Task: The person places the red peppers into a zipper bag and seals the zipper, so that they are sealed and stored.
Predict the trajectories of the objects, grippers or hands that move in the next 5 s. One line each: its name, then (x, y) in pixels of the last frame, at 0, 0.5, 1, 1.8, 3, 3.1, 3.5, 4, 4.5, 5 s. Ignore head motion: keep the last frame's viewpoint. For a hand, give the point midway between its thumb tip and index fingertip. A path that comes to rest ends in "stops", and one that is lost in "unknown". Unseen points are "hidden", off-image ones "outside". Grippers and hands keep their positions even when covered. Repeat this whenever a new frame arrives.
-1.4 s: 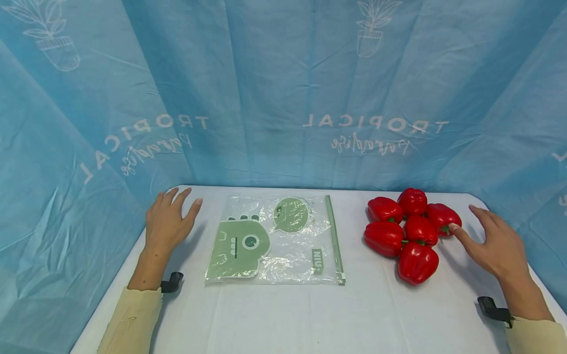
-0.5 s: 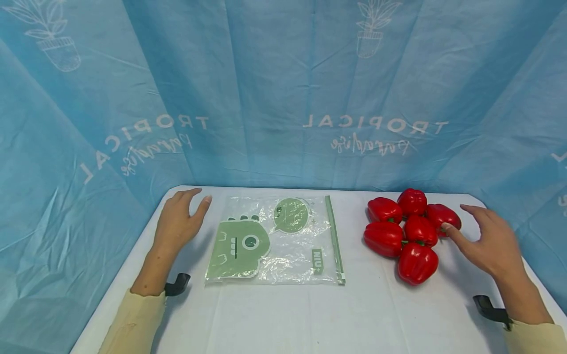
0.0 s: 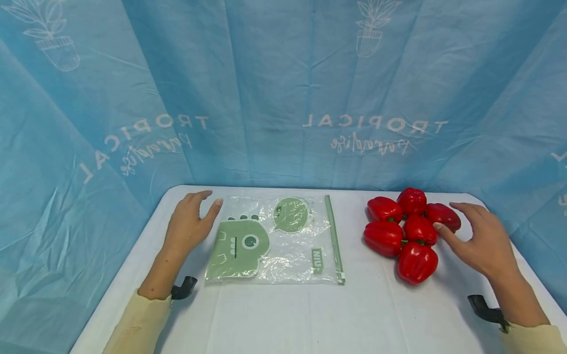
red bell pepper: (384, 238) (384, 238) (384, 238) (384, 238) (384, 238) (384, 238) (383, 238) (382, 238) (377, 235) (369, 233)
left hand: (210, 197) (222, 200) (241, 204) (290, 210) (328, 223) (329, 225) (327, 231) (320, 226) stops
right hand: (436, 220) (424, 222) (410, 227) (388, 228) (378, 237) (377, 239) (375, 241) (375, 241) (372, 238) (364, 237)

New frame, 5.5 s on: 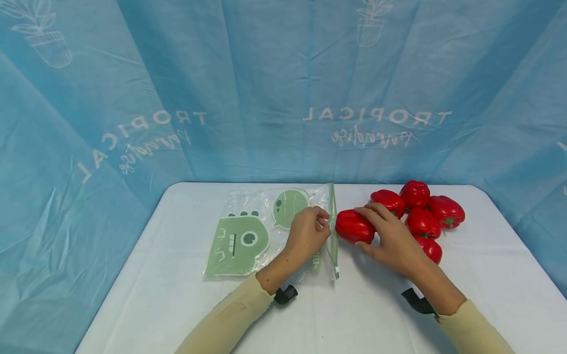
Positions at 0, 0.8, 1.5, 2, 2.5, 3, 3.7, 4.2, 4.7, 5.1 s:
red bell pepper: (355, 227) (334, 222) (321, 218) hidden hidden hidden hidden hidden hidden hidden
red bell pepper: (387, 204) (387, 204) (387, 204) (387, 204) (387, 204) (387, 204) (386, 203) (383, 203) (376, 202) (371, 203)
right hand: (350, 231) (334, 225) (322, 220) (317, 216) (324, 214) (351, 202) (373, 202) (373, 207) (369, 204) (366, 206)

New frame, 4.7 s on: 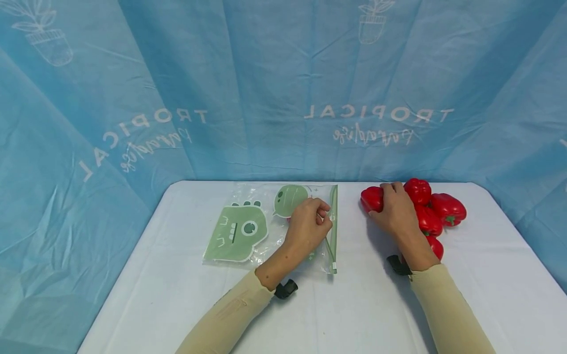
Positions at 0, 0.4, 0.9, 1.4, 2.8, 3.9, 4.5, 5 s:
red bell pepper: (377, 201) (372, 201) (360, 206) (349, 211) (325, 212) hidden hidden hidden
right hand: (370, 203) (367, 204) (356, 209) (347, 213) (328, 214) (320, 219) (329, 219) (354, 232)

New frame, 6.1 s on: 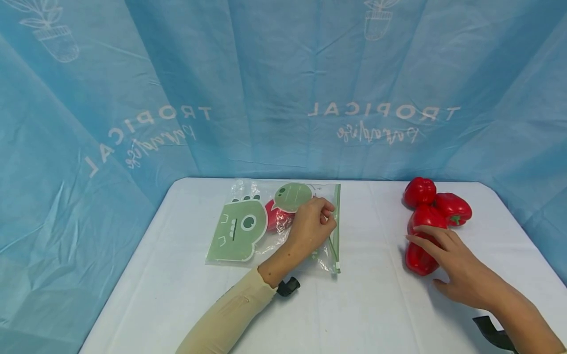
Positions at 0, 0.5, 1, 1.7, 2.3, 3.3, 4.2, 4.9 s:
red bell pepper: (424, 255) (421, 257) (408, 250) (387, 237) (368, 227) (345, 214) (329, 210) (318, 207)
right hand: (410, 265) (411, 263) (399, 255) (379, 240) (363, 230) (342, 215) (329, 210) (322, 210)

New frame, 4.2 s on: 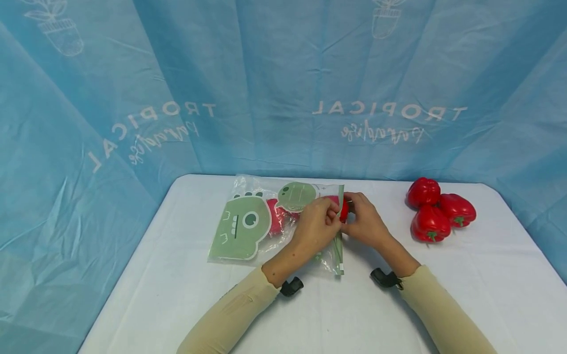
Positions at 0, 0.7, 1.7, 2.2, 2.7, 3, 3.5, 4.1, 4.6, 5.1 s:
red bell pepper: (332, 209) (321, 206) stops
right hand: (332, 209) (325, 209) (340, 216) (367, 223) (395, 224) (409, 222) (425, 220) (423, 225) (423, 229) (419, 231)

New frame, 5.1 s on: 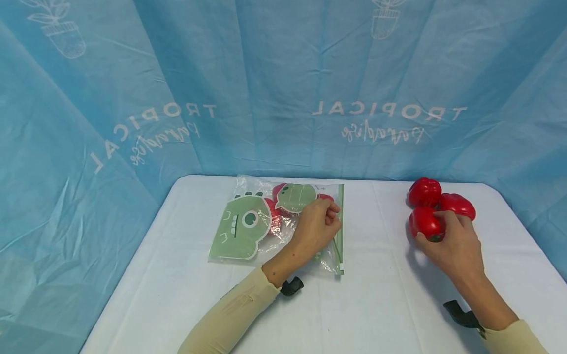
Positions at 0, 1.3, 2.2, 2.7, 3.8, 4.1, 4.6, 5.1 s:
red bell pepper: (427, 225) (405, 229) (385, 228) (373, 224) (353, 216) (347, 214) (332, 212) hidden
right hand: (420, 231) (399, 232) (379, 231) (369, 227) (348, 218) (344, 214) (332, 214) (323, 216)

